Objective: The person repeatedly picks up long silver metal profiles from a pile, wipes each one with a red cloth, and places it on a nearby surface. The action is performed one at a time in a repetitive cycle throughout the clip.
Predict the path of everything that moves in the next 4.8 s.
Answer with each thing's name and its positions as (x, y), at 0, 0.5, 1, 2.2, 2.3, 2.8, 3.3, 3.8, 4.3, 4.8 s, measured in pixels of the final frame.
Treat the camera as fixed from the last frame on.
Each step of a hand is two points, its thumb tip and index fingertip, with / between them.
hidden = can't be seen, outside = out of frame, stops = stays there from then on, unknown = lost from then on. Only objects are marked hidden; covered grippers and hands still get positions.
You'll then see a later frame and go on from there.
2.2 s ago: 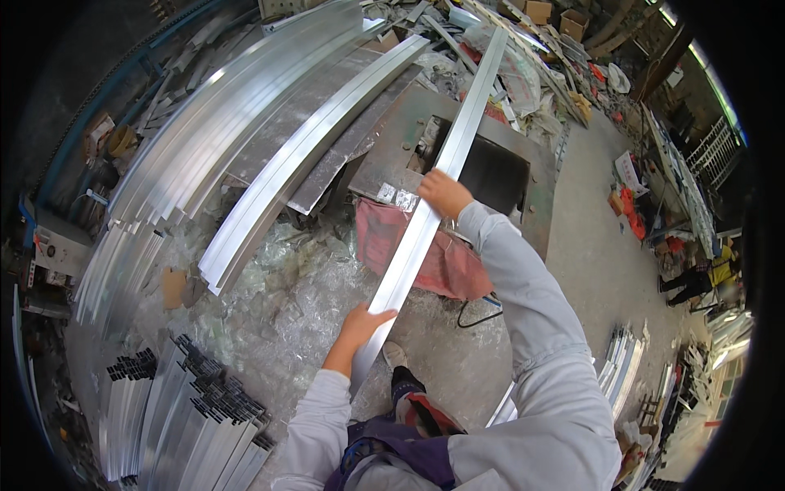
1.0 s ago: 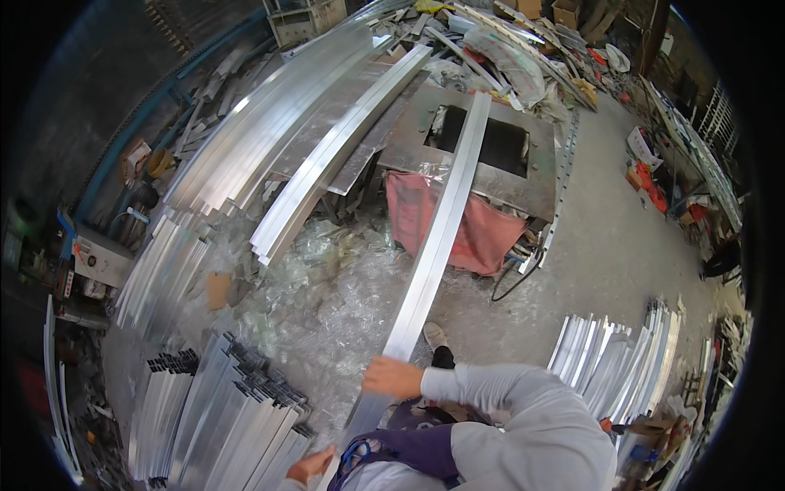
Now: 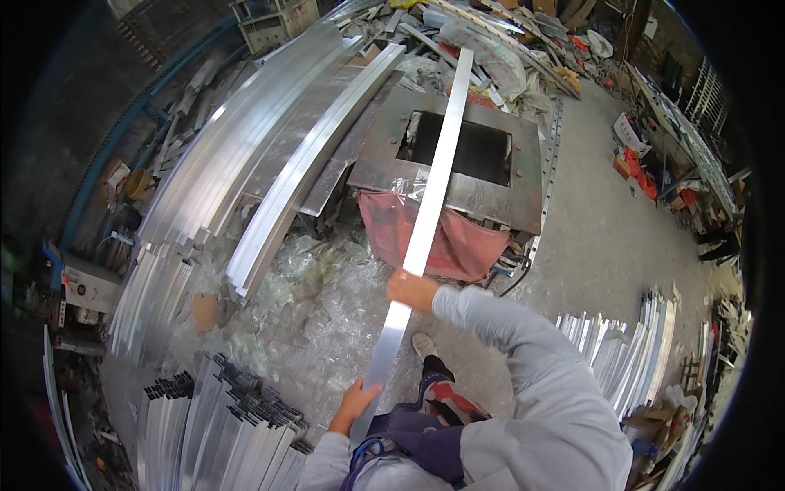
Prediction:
pair of long silver aluminum profiles: (407, 288) (393, 368) (421, 238) (392, 367) (392, 363) (424, 265) (414, 270) (397, 371) (437, 287) (421, 209)
left hand: (379, 387)/(368, 381) (353, 484)/(346, 483) (419, 271)/(398, 284) (336, 447)/(350, 453) (341, 440)/(354, 444) (411, 346)/(406, 329) (395, 354)/(387, 338) (352, 476)/(346, 468) (418, 361)/(405, 340) (419, 232)/(410, 222)
right hand: (402, 299)/(396, 297) (365, 436)/(362, 433) (435, 244)/(429, 220) (392, 376)/(383, 370) (395, 366)/(383, 362) (435, 240)/(435, 238) (408, 232)/(414, 202) (369, 407)/(366, 381) (436, 240)/(434, 216) (417, 159)/(417, 140)

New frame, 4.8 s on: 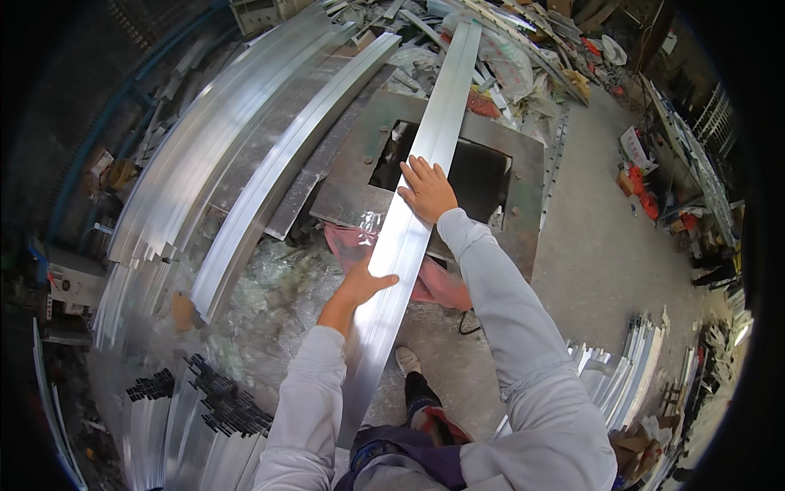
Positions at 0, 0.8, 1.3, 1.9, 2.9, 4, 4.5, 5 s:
pair of long silver aluminum profiles: (400, 249) (378, 405) (419, 318) (416, 262) (364, 386) (373, 372) (336, 379) (229, 421)
left hand: (394, 277)/(387, 261) outside/(319, 485) (395, 388)/(388, 365) (402, 312)/(394, 294) (331, 462)/(331, 444) (330, 475)/(321, 443) (301, 487)/(293, 471) outside
right hand: (402, 189)/(405, 164) (337, 445)/(330, 427) (411, 276)/(414, 252) (416, 205)/(423, 181) (380, 405)/(368, 395) (421, 334)/(392, 325) (345, 391)/(328, 371) (256, 450)/(257, 413)

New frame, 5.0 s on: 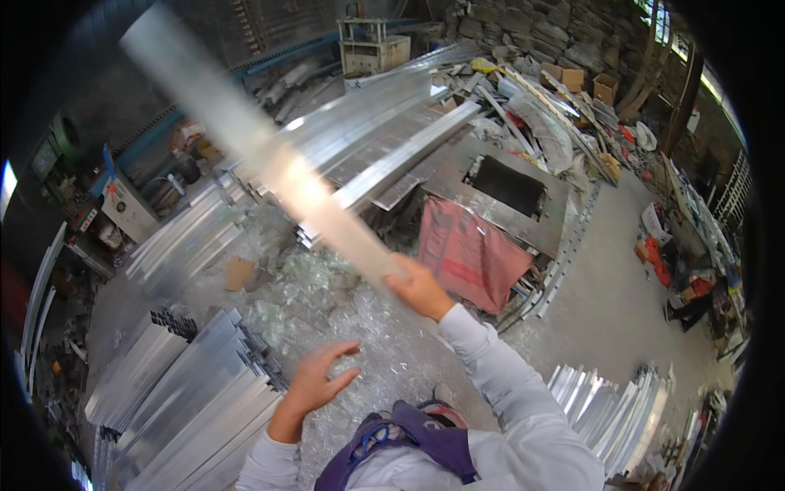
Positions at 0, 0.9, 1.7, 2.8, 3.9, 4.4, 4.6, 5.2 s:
pair of long silver aluminum profiles: (368, 254) (475, 281) (448, 296) (479, 221) (438, 312) (476, 239) (470, 253) (422, 348)
left hand: (359, 374)/(356, 342) (418, 368)/(402, 363) (410, 357)/(398, 354) (482, 228)/(465, 237) (381, 404)/(361, 391) (469, 266)/(453, 269) (457, 289)/(442, 288) (320, 430)/(321, 449)
right hand: (386, 279)/(390, 257) (437, 313)/(452, 305) (414, 292)/(431, 295) (481, 176)/(487, 180) (411, 348)/(398, 341) (491, 201)/(486, 198) (483, 221)/(480, 218) (372, 394)/(369, 389)

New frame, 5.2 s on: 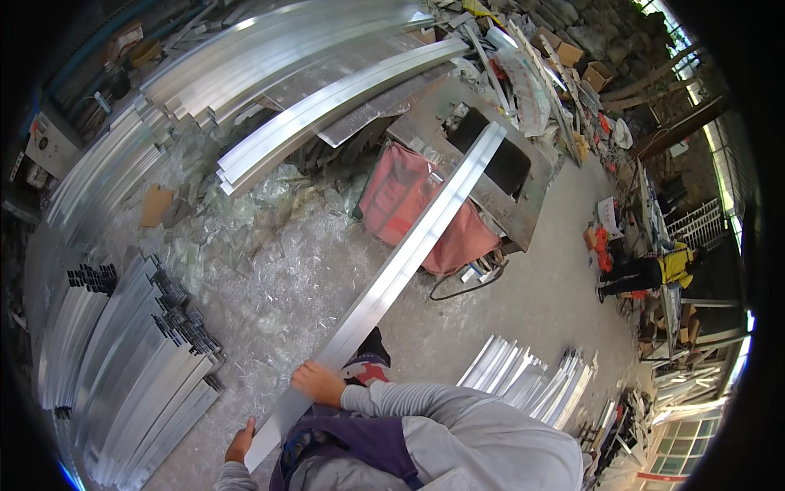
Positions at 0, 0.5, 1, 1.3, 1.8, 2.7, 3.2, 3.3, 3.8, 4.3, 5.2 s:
pair of long silver aluminum profiles: (356, 327) (420, 230) (421, 220) (367, 290) (359, 308) (408, 224) (360, 323) (360, 318) (429, 203) (420, 214) (410, 256)
left hand: (251, 418)/(254, 433) (350, 292)/(347, 299) (374, 257)/(366, 264) (280, 362)/(280, 372) (260, 407)/(261, 414) (370, 295)/(355, 287) (285, 436)/(275, 423) (286, 432)/(275, 420) (411, 238)/(386, 236) (404, 249)/(380, 244) (357, 340)/(337, 328)
right hand: (302, 388)/(299, 383) (415, 231)/(408, 230) (434, 193)/(430, 188) (346, 314)/(341, 309) (323, 368)/(316, 362) (411, 220)/(406, 216) (314, 380)/(314, 376) (313, 378)/(314, 374) (447, 177)/(444, 170) (440, 181)/(439, 173) (389, 267)/(385, 268)

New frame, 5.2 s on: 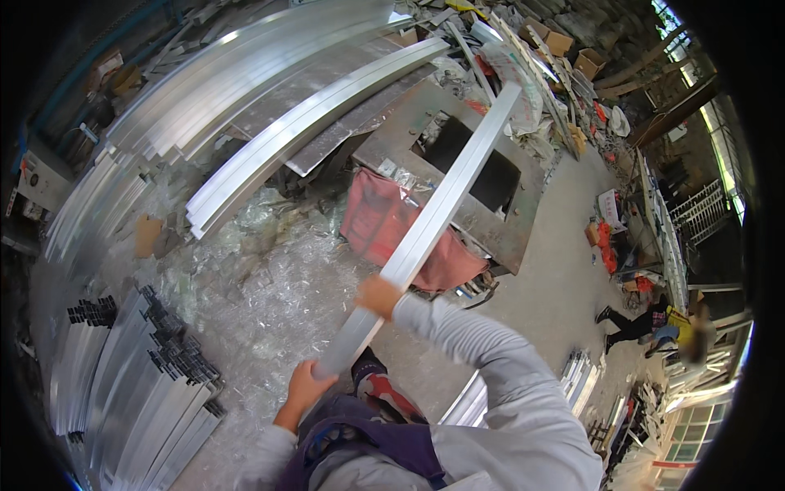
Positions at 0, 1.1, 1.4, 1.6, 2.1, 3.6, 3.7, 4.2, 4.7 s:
pair of long silver aluminum profiles: (388, 288) (346, 357) (361, 331) (398, 271) (407, 249) (314, 372) (319, 368) (379, 283) (406, 257)
left hand: (337, 378)/(318, 365) (258, 440)/(262, 446) (272, 419)/(274, 416) (336, 355)/(328, 353) (380, 289)/(363, 288) (271, 440)/(261, 420) (274, 437)/(269, 420) (331, 377)/(325, 358) (367, 327)/(357, 309)
right hand: (366, 302)/(363, 302) (299, 414)/(296, 411) (320, 377)/(315, 373) (391, 277)/(382, 274) (431, 207)/(426, 200) (316, 375)/(319, 369) (317, 372)/(323, 364) (372, 291)/(379, 289) (422, 198)/(430, 175)

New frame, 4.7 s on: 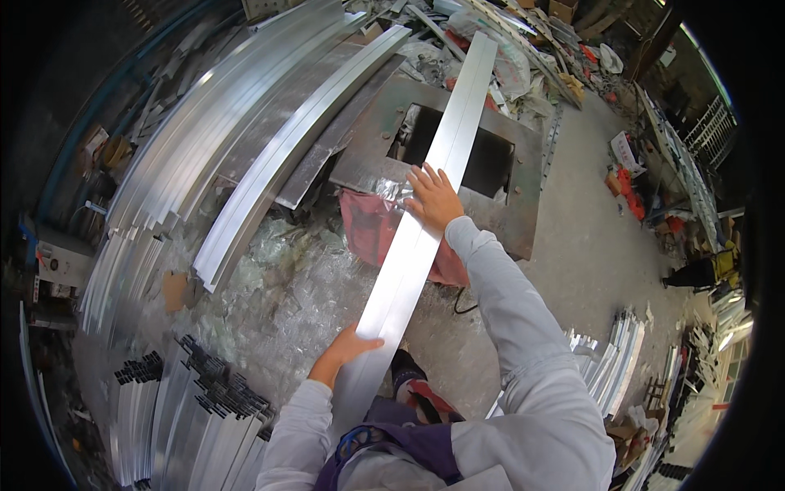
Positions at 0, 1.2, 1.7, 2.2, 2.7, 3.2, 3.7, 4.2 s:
pair of long silver aluminum profiles: (406, 266) (420, 267) (412, 222) (380, 335) (346, 408) (330, 408) (293, 302) (276, 209)
left hand: (382, 343)/(372, 326) (395, 346)/(388, 327) (405, 260)/(394, 244) (349, 415)/(337, 394) outside/(289, 476) (288, 490)/(282, 475) (253, 465)/(236, 452) (221, 389)/(198, 365)
right hand: (408, 202)/(410, 176) (419, 217)/(419, 194) (409, 156)/(413, 135) (363, 299)/(369, 277) (322, 440)/(320, 419) (329, 417)/(325, 403) (282, 308)/(286, 300) (297, 178)/(295, 179)

